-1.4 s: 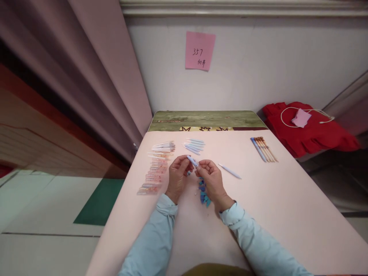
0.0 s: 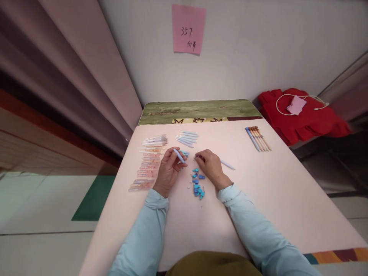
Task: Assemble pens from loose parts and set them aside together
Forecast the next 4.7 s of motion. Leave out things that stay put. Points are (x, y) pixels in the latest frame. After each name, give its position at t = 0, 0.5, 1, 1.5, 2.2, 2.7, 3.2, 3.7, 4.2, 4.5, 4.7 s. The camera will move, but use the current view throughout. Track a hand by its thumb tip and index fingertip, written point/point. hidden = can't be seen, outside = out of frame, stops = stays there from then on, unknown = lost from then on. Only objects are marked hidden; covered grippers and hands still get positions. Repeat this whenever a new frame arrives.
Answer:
short light blue pen upper barrel: (179, 156) (184, 157) (189, 162) (191, 164) (192, 165) (192, 167) (185, 162) (172, 154) stops
small dark blue pen end cap: (195, 158) (201, 152) (197, 155) (196, 157) (193, 158) (193, 161) (184, 154) (168, 150) stops
left hand: (177, 152)/(178, 149) (183, 154)/(185, 152) (189, 158)/(190, 155) (192, 162)/(192, 160) (194, 164)/(194, 164) (192, 162)/(195, 162) (183, 156)/(185, 154) (169, 150)/(170, 151) stops
right hand: (197, 157)/(195, 156) (203, 152)/(200, 148) (199, 155)/(197, 152) (197, 156)/(194, 152) (193, 158)/(192, 155) (196, 157)/(192, 157) (198, 153)/(199, 153) (205, 161)/(206, 163) (203, 179)/(203, 177) (204, 175)/(203, 175) (201, 160)/(198, 161)

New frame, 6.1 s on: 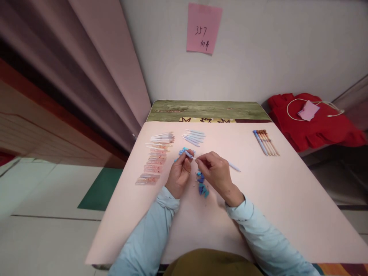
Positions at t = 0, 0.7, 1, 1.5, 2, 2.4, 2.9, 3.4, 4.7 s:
short light blue pen upper barrel: (186, 156) (181, 164) (184, 166) (189, 170) (200, 178) (202, 183) (182, 176) (180, 175) (196, 183)
right hand: (198, 160)/(199, 162) (204, 167)/(204, 168) (199, 172)/(199, 173) (206, 175)/(205, 177) (211, 187)/(210, 185) (214, 189)/(213, 189) (214, 182)/(211, 181) (197, 183)/(196, 187) (234, 169)/(232, 170)

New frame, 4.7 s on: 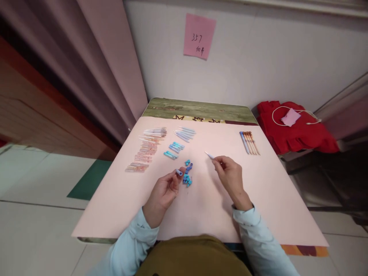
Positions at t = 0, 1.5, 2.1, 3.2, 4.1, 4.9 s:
short light blue pen upper barrel: (179, 172) (175, 169) (185, 174) (188, 173) (179, 171) (183, 173)
left hand: (176, 175)/(178, 168) (172, 172)/(174, 165) (181, 172)/(186, 167) (186, 168)/(182, 168) (175, 172)/(177, 166) (180, 172)/(182, 166)
right hand: (214, 162)/(212, 163) (210, 162)/(210, 164) (193, 180)/(191, 181) (194, 175)/(190, 175) (205, 168)/(201, 168) (212, 174)/(209, 175)

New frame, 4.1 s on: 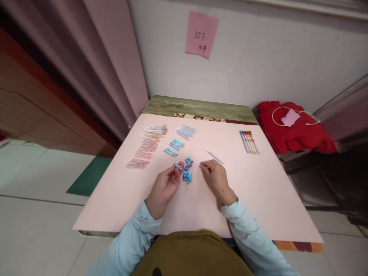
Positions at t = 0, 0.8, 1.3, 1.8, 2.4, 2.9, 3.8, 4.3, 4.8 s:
short light blue pen upper barrel: (179, 167) (183, 169) (187, 172) (187, 172) (177, 165) (182, 170) (180, 169) (182, 166) (183, 169)
long light blue pen body with refill: (215, 156) (215, 156) (215, 156) (215, 156) (215, 156) (215, 156) (216, 156) (205, 177) (200, 178)
left hand: (176, 168)/(177, 162) (180, 168)/(183, 163) (186, 171)/(188, 166) (185, 172)/(186, 166) (173, 167)/(175, 161) (179, 169)/(182, 165) (177, 171)/(181, 165) (180, 165)/(182, 160) (180, 165)/(181, 165)
right hand: (205, 165)/(201, 165) (212, 171)/(209, 172) (197, 179)/(190, 176) (191, 177)/(189, 178) (204, 163)/(203, 160) (190, 172)/(191, 172) (217, 156)/(219, 154) (208, 179)/(204, 174) (203, 180)/(199, 176)

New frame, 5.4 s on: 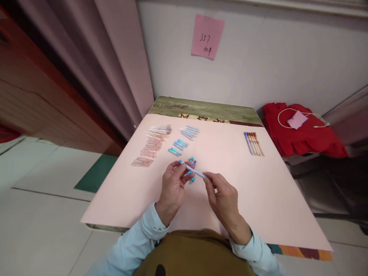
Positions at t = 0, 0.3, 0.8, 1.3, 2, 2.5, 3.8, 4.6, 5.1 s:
short light blue pen upper barrel: (187, 166) (187, 166) (191, 169) (193, 169) (190, 168) (191, 169) (192, 168) (197, 148) (196, 147)
long light blue pen body with refill: (202, 176) (207, 177) (207, 178) (208, 178) (208, 178) (209, 180) (208, 182) (207, 162) (204, 156)
small dark blue pen end cap: (181, 163) (180, 163) hidden hidden (183, 165) (184, 165) (186, 164) (194, 142) (195, 140)
left hand: (187, 164)/(184, 162) (189, 166)/(184, 160) (185, 164)/(187, 163) (188, 165)/(189, 164) (196, 168)/(190, 164) (197, 169)/(191, 165) (197, 168)/(192, 163) (204, 151)/(207, 154) (197, 135)/(196, 140)
right hand: (207, 180)/(203, 175) (207, 180)/(208, 173) (206, 178)/(206, 178) (208, 178)/(208, 179) (207, 180)/(208, 179) (209, 181)/(208, 180) (205, 181)/(206, 179) (206, 156)/(200, 168) (199, 158)/(198, 161)

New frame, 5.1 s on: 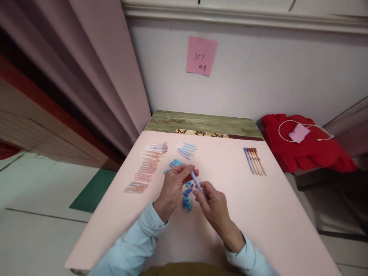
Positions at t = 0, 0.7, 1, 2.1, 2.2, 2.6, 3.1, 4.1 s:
short light blue pen upper barrel: (194, 177) (197, 176) (198, 180) (190, 173) (190, 174) (191, 171) (191, 173) (161, 178)
long light blue pen body with refill: (202, 192) (203, 190) (204, 193) (197, 192) (198, 193) (201, 190) (200, 189) (168, 198)
small dark blue pen end cap: (192, 170) (195, 169) (193, 168) (187, 164) (187, 166) (187, 164) (187, 167) (158, 170)
left hand: (194, 165)/(193, 168) (191, 165)/(199, 167) (197, 171)/(195, 170) (187, 163)/(189, 163) (187, 164)/(189, 163) (198, 173)/(198, 173) (199, 179)/(204, 181) (163, 175)/(168, 171)
right hand: (196, 190)/(197, 191) (199, 186)/(195, 196) (197, 192)/(196, 193) (194, 196)/(194, 193) (194, 197)/(195, 197) (200, 192)/(200, 188) (201, 191)/(194, 195) (206, 184)/(203, 184)

